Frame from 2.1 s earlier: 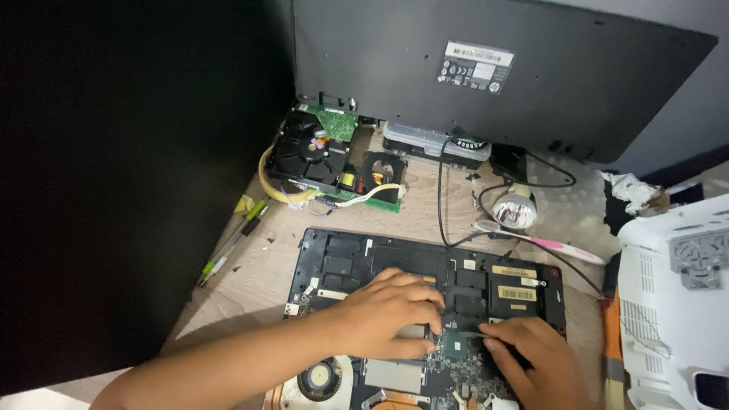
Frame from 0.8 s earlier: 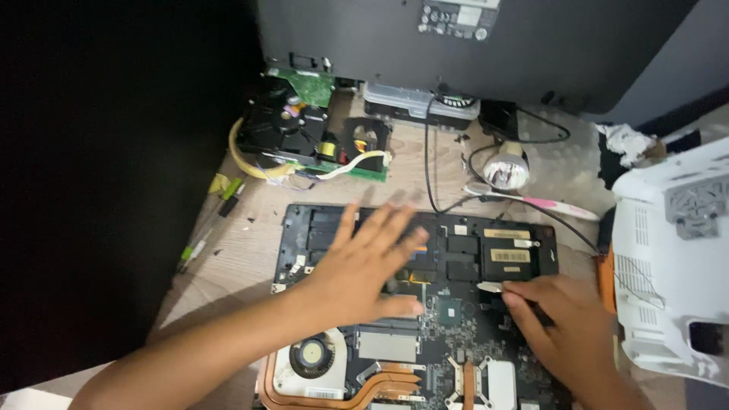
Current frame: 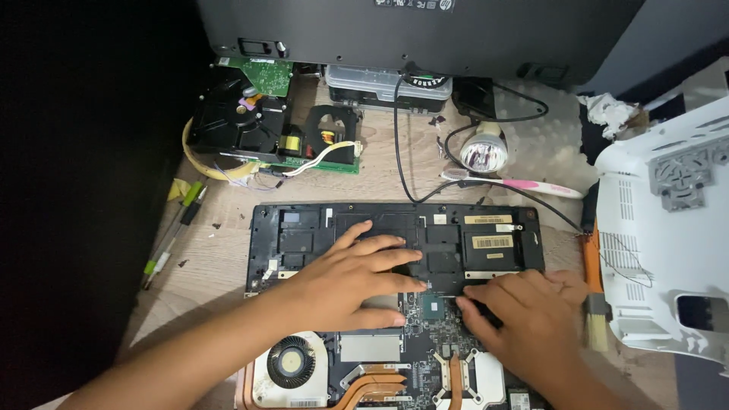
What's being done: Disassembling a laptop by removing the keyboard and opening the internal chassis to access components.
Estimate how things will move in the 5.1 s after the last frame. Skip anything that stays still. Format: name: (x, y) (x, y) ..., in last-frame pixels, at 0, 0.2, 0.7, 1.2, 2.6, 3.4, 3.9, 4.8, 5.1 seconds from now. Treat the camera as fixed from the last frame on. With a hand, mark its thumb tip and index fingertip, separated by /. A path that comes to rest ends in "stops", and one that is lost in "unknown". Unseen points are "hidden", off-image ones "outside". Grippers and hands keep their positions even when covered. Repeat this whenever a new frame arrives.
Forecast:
thin metal pry tool: (460, 296) (460, 294) (460, 296) (456, 299) (546, 248) (560, 329) (573, 321) stops
left hand: (401, 322)/(421, 292) (402, 322)/(421, 291) (401, 323)/(421, 291) (401, 323)/(422, 292) (365, 217)/(367, 225) (369, 219)/(367, 230) (370, 221)/(368, 233) (369, 244)/(372, 179) (353, 200)/(366, 196)
right hand: (460, 297)/(471, 292) (462, 295)/(474, 293) (459, 299)/(469, 292) (457, 303)/(466, 296) (552, 269)/(544, 236) (558, 294)/(558, 285) (642, 239)/(589, 244) (415, 200)/(400, 207) (446, 220)/(432, 236)

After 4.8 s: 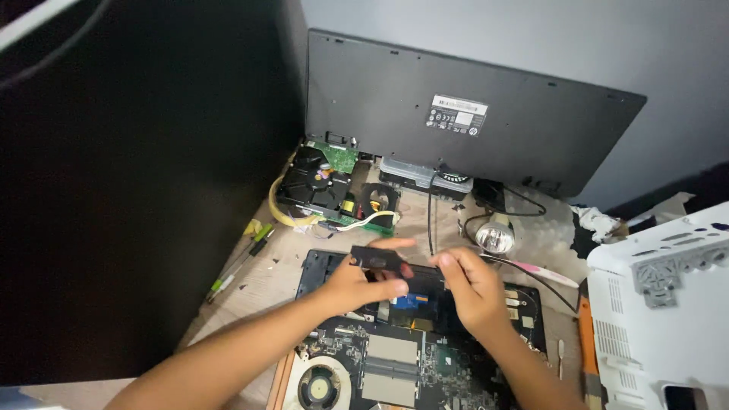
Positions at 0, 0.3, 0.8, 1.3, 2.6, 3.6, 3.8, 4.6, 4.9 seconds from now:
long black laptop speaker: (377, 259) (367, 257) (363, 254) (317, 212) (396, 298) stops
small black laptop speaker with red grommets: hidden hidden (507, 332) (552, 320) (564, 323) (545, 318) (541, 317) (536, 318) (535, 318)
left hand: (405, 291)/(412, 242) (393, 257)/(402, 256) (389, 253)/(397, 255) (339, 212)/(339, 245) (404, 309)/(409, 293) stops
right hand: (444, 262)/(430, 268) (467, 280)/(453, 295) (509, 349)/(502, 308) (539, 326)/(555, 292) (564, 319)/(564, 296) (550, 317)/(549, 300) (545, 315)/(544, 293) (538, 316)/(542, 301) (534, 317)/(541, 299)

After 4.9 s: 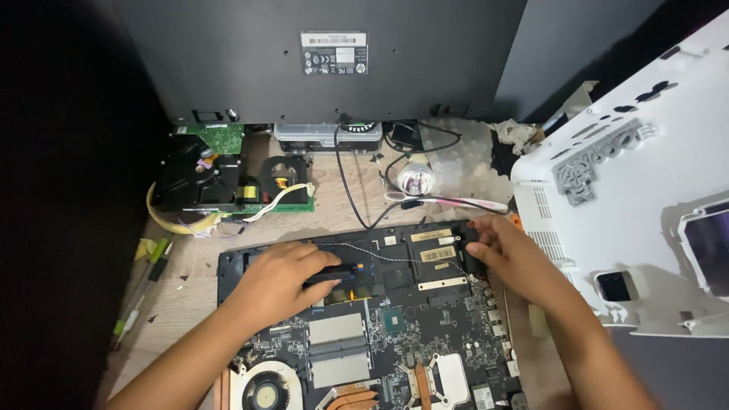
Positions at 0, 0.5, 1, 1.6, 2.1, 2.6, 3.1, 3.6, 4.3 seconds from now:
right hand: (469, 247)/(474, 227) (464, 244)/(467, 223) (468, 248)/(465, 224) (469, 232)/(465, 228) (470, 222)/(470, 219) (466, 226)/(461, 221) (470, 243)/(462, 223) (470, 243)/(462, 223) (496, 262)/(476, 230)

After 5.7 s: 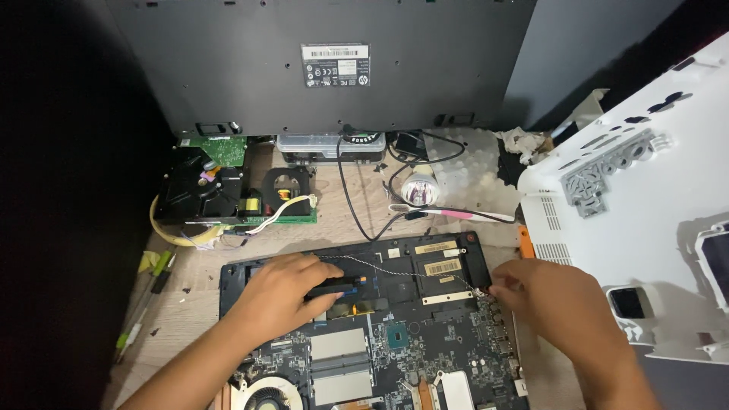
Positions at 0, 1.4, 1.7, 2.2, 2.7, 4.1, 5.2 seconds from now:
long black laptop speaker: (328, 285) (328, 286) (326, 286) (327, 287) (325, 285) (295, 232) (299, 228)
left hand: (336, 295)/(338, 274) (336, 295)/(339, 275) (336, 291)/(340, 275) (335, 293)/(339, 276) (335, 292)/(338, 275) (295, 238)/(304, 237) (293, 232)/(300, 250)
right hand: (496, 292)/(501, 291) (471, 265)/(461, 237) (479, 241)/(474, 230) (479, 245)/(468, 234) (477, 245)/(468, 236) (482, 245)/(465, 227) (484, 243)/(469, 226)

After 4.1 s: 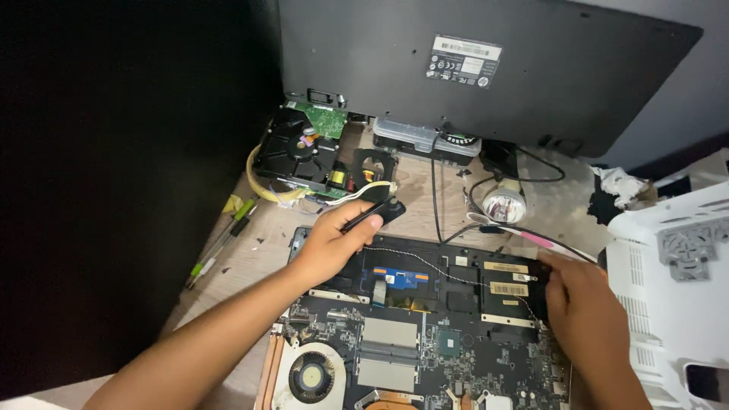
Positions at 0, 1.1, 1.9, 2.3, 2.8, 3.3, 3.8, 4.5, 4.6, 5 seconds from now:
long black laptop speaker: (375, 215) (382, 212) (383, 219) (382, 216) (386, 226) (399, 262) (397, 263) (397, 263) (397, 263) (398, 269)
left hand: (376, 220)/(381, 222) (376, 214)/(376, 233) (380, 223)/(374, 242) (380, 225)/(377, 238) (385, 231)/(378, 247) (405, 272)/(402, 257) stops

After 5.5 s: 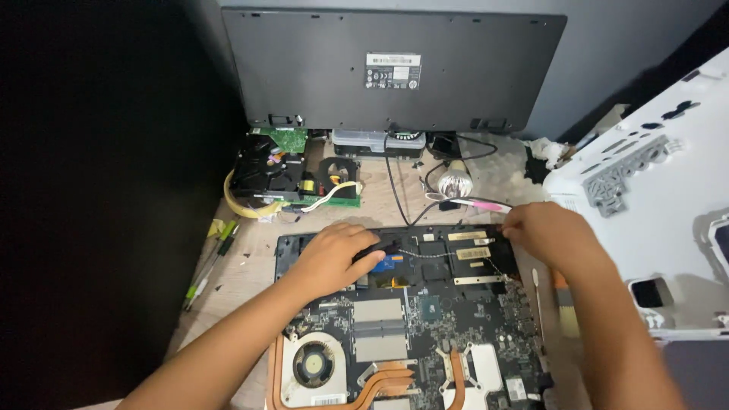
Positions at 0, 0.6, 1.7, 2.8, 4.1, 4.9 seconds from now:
right hand: (512, 231)/(507, 228) (504, 231)/(499, 228) (511, 230)/(497, 231) (506, 225)/(499, 224) (510, 226)/(504, 224) (540, 273)/(532, 252)

